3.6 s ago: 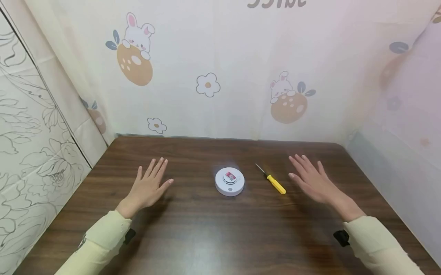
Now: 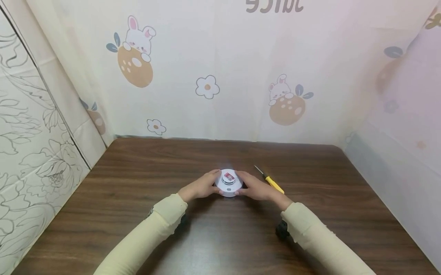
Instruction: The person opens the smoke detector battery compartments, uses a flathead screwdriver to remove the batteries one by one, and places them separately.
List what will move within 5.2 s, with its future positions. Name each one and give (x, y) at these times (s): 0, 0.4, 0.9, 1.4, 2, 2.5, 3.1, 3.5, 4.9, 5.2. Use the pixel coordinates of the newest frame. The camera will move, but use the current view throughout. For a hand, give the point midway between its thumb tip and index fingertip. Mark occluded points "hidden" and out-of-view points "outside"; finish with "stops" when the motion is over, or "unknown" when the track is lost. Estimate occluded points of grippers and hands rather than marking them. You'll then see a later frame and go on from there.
round white smoke detector: (228, 183) (228, 182) (227, 181) (226, 178) (226, 178) (227, 179) (227, 181) (227, 182) (230, 193) (231, 191)
right hand: (242, 182) (241, 182) (240, 180) (241, 178) (243, 177) (246, 179) (246, 181) (246, 181) (249, 192) (249, 188)

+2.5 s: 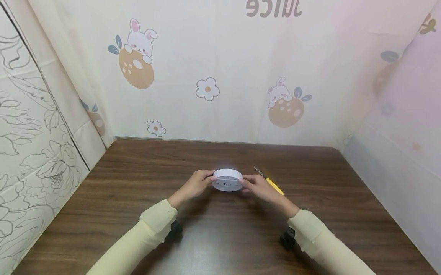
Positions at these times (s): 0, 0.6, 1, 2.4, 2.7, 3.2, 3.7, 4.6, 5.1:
round white smoke detector: (227, 180) (227, 182) (227, 183) (230, 194) stops
left hand: (223, 175) (221, 178) (221, 179) (223, 193) (223, 191) (222, 189) (231, 192) stops
right hand: (246, 180) (246, 182) (246, 182) (249, 193) (249, 189) (249, 185) (245, 189) stops

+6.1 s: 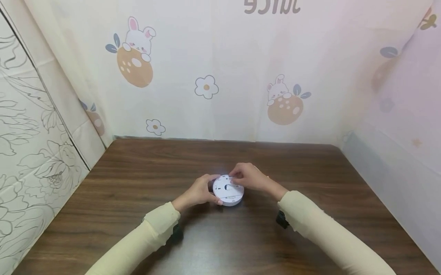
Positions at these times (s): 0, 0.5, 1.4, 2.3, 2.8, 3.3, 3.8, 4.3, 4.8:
white battery cover plate: (227, 187) (227, 188) (229, 185) (235, 165) stops
right hand: (237, 180) (233, 182) (235, 179) (244, 160) (248, 156) stops

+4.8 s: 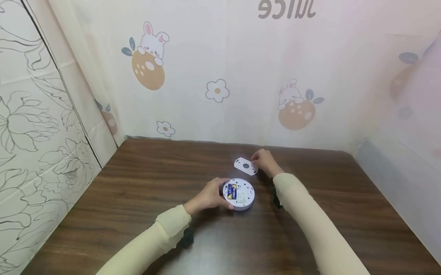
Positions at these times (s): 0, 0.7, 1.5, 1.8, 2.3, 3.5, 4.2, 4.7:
yellow-handled screwdriver: (276, 185) (276, 185) (278, 184) (279, 182) (279, 181) (272, 197) (265, 194) (261, 191)
blue and yellow battery: (229, 192) (230, 192) (230, 192) (230, 192) (230, 193) (236, 199) stops
right hand: (259, 161) (275, 173) (287, 188) (289, 185) (288, 184) (281, 202) (275, 196) (269, 192)

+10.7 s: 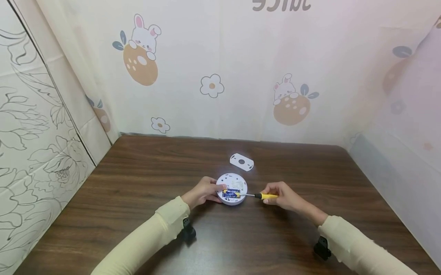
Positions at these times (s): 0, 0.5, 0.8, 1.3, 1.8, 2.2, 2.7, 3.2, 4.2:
yellow-handled screwdriver: (262, 196) (261, 196) (251, 201) (262, 189) (263, 190) (263, 188) stops
blue and yellow battery: (232, 195) (232, 195) (237, 194) (237, 193) (237, 194) (235, 195) (235, 192) (236, 191) (236, 185)
left hand: (231, 187) (231, 187) (232, 188) (232, 188) (231, 187) (229, 187) (227, 189) (224, 194) (226, 183)
right hand: (270, 201) (270, 200) (260, 203) (271, 193) (272, 194) (271, 192) stops

